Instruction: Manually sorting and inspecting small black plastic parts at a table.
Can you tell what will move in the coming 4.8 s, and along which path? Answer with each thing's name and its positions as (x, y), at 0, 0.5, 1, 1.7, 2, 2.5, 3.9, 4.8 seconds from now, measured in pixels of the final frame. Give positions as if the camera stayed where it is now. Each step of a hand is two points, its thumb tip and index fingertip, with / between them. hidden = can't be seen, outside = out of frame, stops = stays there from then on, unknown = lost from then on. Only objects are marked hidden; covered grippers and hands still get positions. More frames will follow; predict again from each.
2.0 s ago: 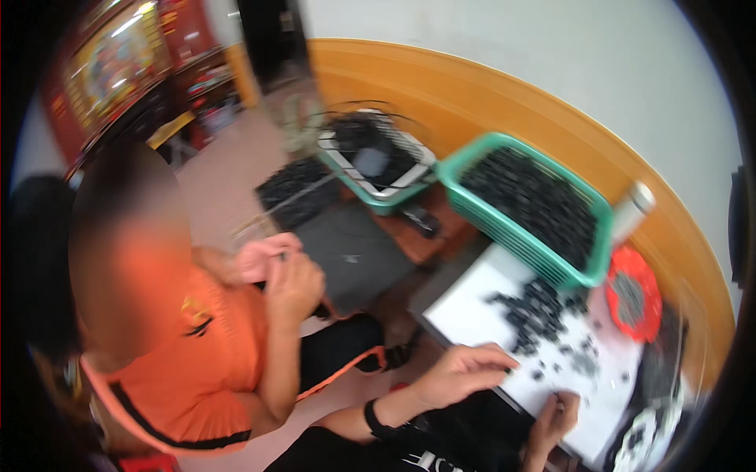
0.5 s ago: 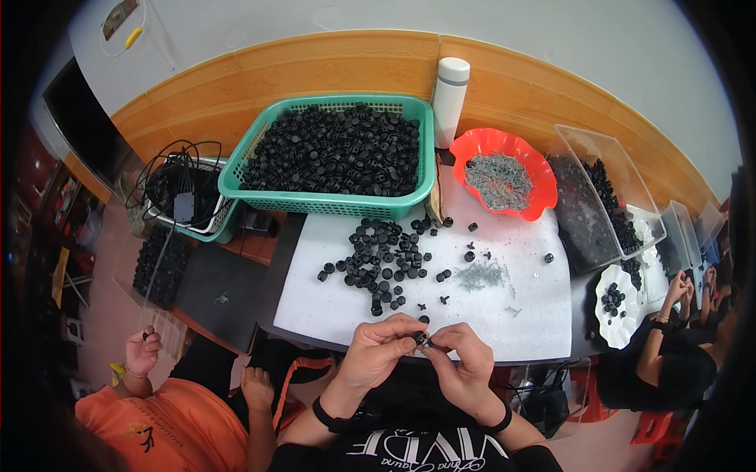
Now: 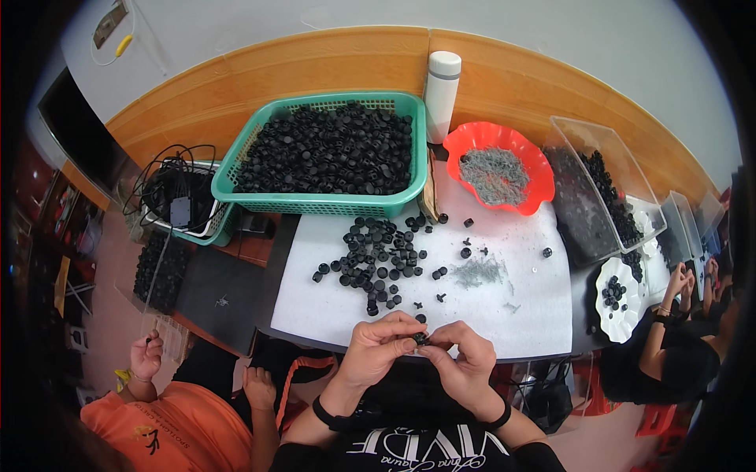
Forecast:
small black plastic housing: (419, 339) (422, 340) (423, 345) stops
left hand: (413, 344)/(420, 327) (414, 342)/(420, 330) (412, 349)/(421, 332) (417, 352)/(427, 339) (416, 353)/(428, 343) (416, 357)/(427, 345) (416, 357)/(427, 345) (414, 346)/(423, 322)
right hand: (422, 348)/(434, 342) (424, 348)/(436, 344) (421, 352)/(432, 351) (415, 357)/(436, 353) (416, 362)/(437, 353) (412, 366)/(436, 355) (408, 361)/(433, 353) (418, 357)/(422, 336)

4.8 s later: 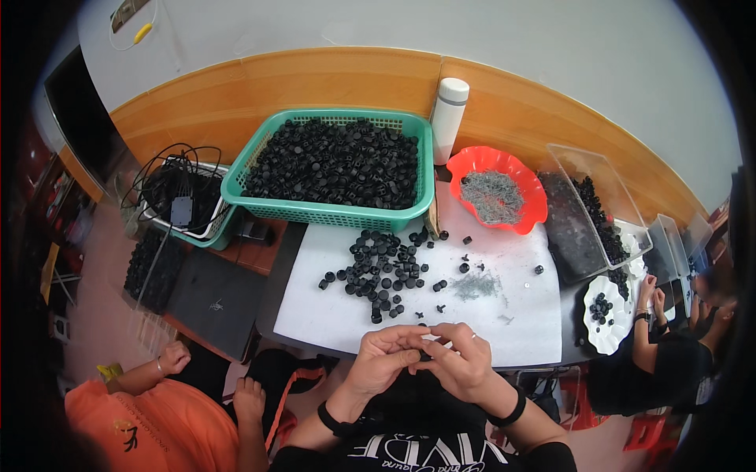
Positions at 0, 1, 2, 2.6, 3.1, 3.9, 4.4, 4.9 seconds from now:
small black plastic housing: (425, 355) hidden hidden (443, 346) stops
left hand: (417, 352)/(426, 330) (419, 361)/(426, 351) (436, 353)/(446, 335) stops
right hand: (421, 363)/(427, 342) (433, 290)/(431, 282) (449, 359)/(448, 350) (502, 293)/(506, 291) (503, 286)/(505, 285) (503, 289)/(500, 283) (502, 289)/(504, 288) (455, 353)/(450, 351)

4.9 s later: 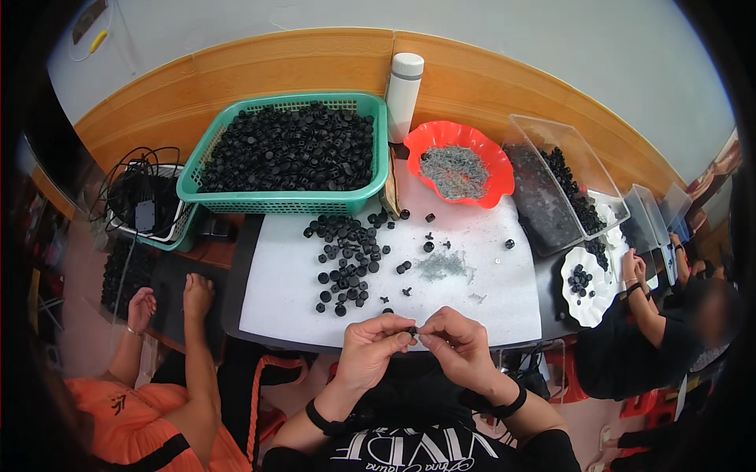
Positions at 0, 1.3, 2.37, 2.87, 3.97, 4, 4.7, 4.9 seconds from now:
small black plastic housing: (412, 332) (434, 331) (418, 340) (412, 337) (406, 337) stops
round black plastic cap: (387, 312) (387, 312) (404, 332) stops
left hand: (408, 339)/(410, 322) (380, 330)/(381, 317) (393, 333)/(403, 317) (392, 333)/(402, 320) (393, 339)/(398, 327) (392, 339)/(398, 326) (394, 341)/(400, 331) (394, 341)/(402, 331)
right hand: (424, 338)/(418, 336) (429, 337)/(434, 329) (413, 346)/(420, 337) (411, 343)/(418, 335) (404, 345)/(415, 342) (404, 345)/(415, 343) (399, 343)/(414, 344) (395, 347)/(414, 339)

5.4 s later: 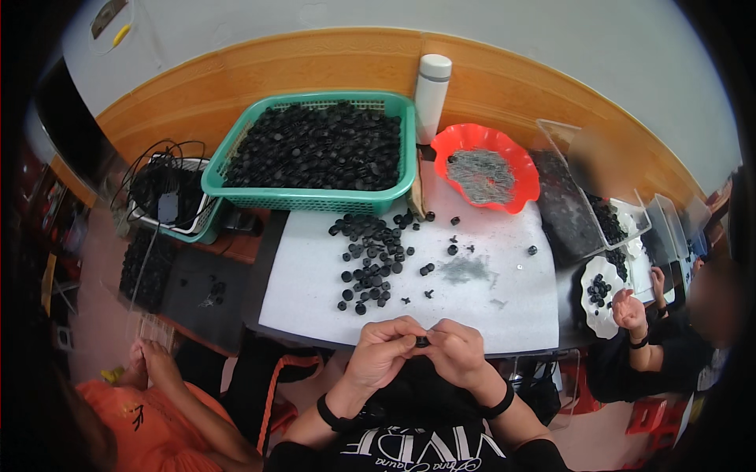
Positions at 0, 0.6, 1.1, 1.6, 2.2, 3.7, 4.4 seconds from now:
small black plastic housing: (422, 342) (472, 318) (599, 319) (605, 324) hidden hidden hidden
round black plastic cap: (422, 340) (474, 316) (599, 318) (606, 323) hidden hidden hidden
left hand: (409, 342)/(416, 337) (386, 322)/(394, 307) (377, 318)/(384, 301) (371, 315)/(376, 303) (414, 342)/(422, 336) (413, 328)/(416, 313) (406, 353)/(414, 344)
right hand: (414, 350)/(424, 337) (471, 328)/(478, 313) (593, 321)/(602, 318) (601, 322)/(610, 322) (511, 334)/(517, 319) (425, 276)/(420, 266) (463, 331)/(460, 326)

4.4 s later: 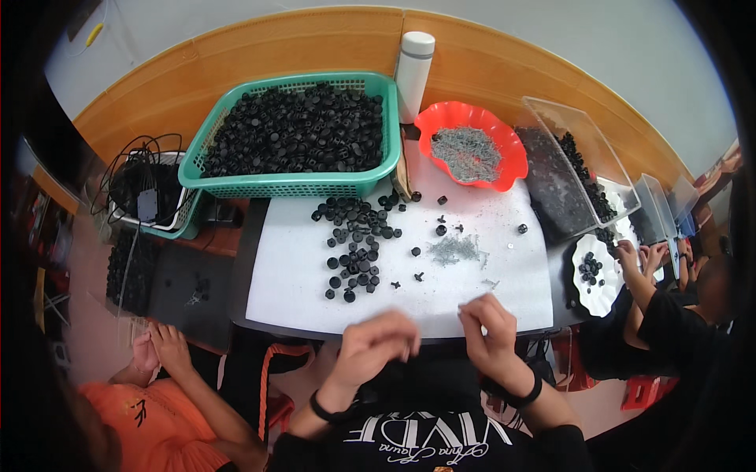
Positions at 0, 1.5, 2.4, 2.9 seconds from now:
left hand: (406, 340)/(414, 330) (426, 307)/(433, 293) (428, 311)/(429, 297) (454, 302)/(458, 287)
right hand: (464, 314)/(461, 310) (463, 280)/(464, 270) (490, 304)/(494, 303) (475, 304)/(474, 298)

